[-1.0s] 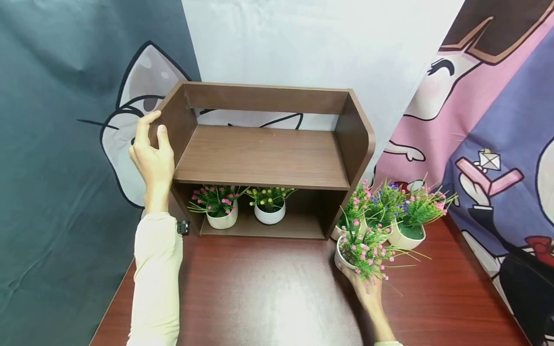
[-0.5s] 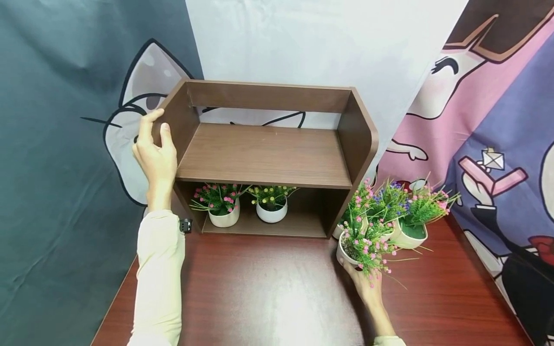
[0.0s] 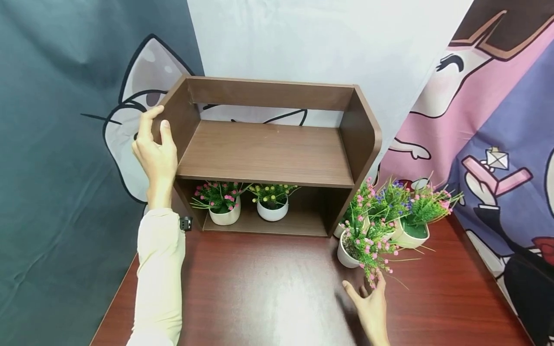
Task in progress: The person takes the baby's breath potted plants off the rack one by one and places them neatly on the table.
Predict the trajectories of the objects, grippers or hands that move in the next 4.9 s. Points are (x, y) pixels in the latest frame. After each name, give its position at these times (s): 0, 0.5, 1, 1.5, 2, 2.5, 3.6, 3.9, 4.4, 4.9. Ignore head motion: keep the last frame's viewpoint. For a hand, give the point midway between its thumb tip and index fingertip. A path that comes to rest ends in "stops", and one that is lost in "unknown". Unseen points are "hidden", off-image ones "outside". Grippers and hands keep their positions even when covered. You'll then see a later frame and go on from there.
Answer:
yellow flower plant in white pot: (273, 202) (273, 202) (273, 202) (273, 202) (273, 202) (271, 200) (278, 210) (280, 219) (283, 239) (292, 260)
right hand: (361, 276) (321, 285) (290, 245) (284, 221) (282, 211) (276, 203) (279, 216) (282, 228) (286, 246) (293, 268)

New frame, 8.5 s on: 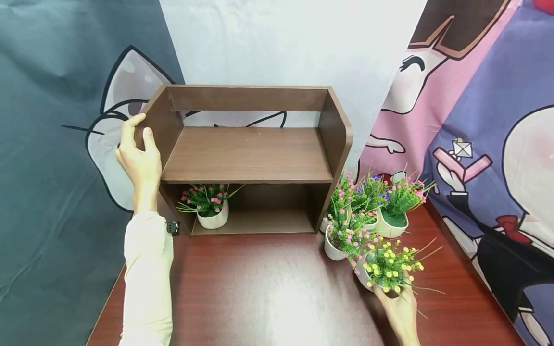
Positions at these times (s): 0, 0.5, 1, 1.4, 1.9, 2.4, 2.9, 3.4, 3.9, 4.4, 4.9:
yellow flower plant in white pot: (384, 267) (385, 252) (381, 242) (381, 241) stops
right hand: (389, 275) (387, 258) (382, 248) (379, 246) (375, 252) (388, 259) (369, 282) (317, 287) (253, 262) (215, 229) (211, 214)

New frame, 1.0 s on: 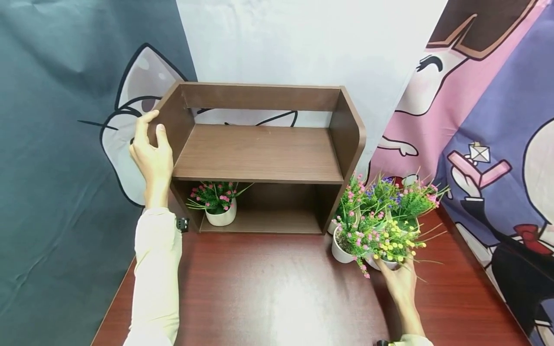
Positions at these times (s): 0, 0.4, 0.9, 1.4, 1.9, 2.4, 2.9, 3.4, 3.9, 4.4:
right hand: (391, 252) (389, 250) (384, 256) (398, 264) (378, 286) (324, 289) (260, 262) (223, 226) (220, 211) (217, 207)

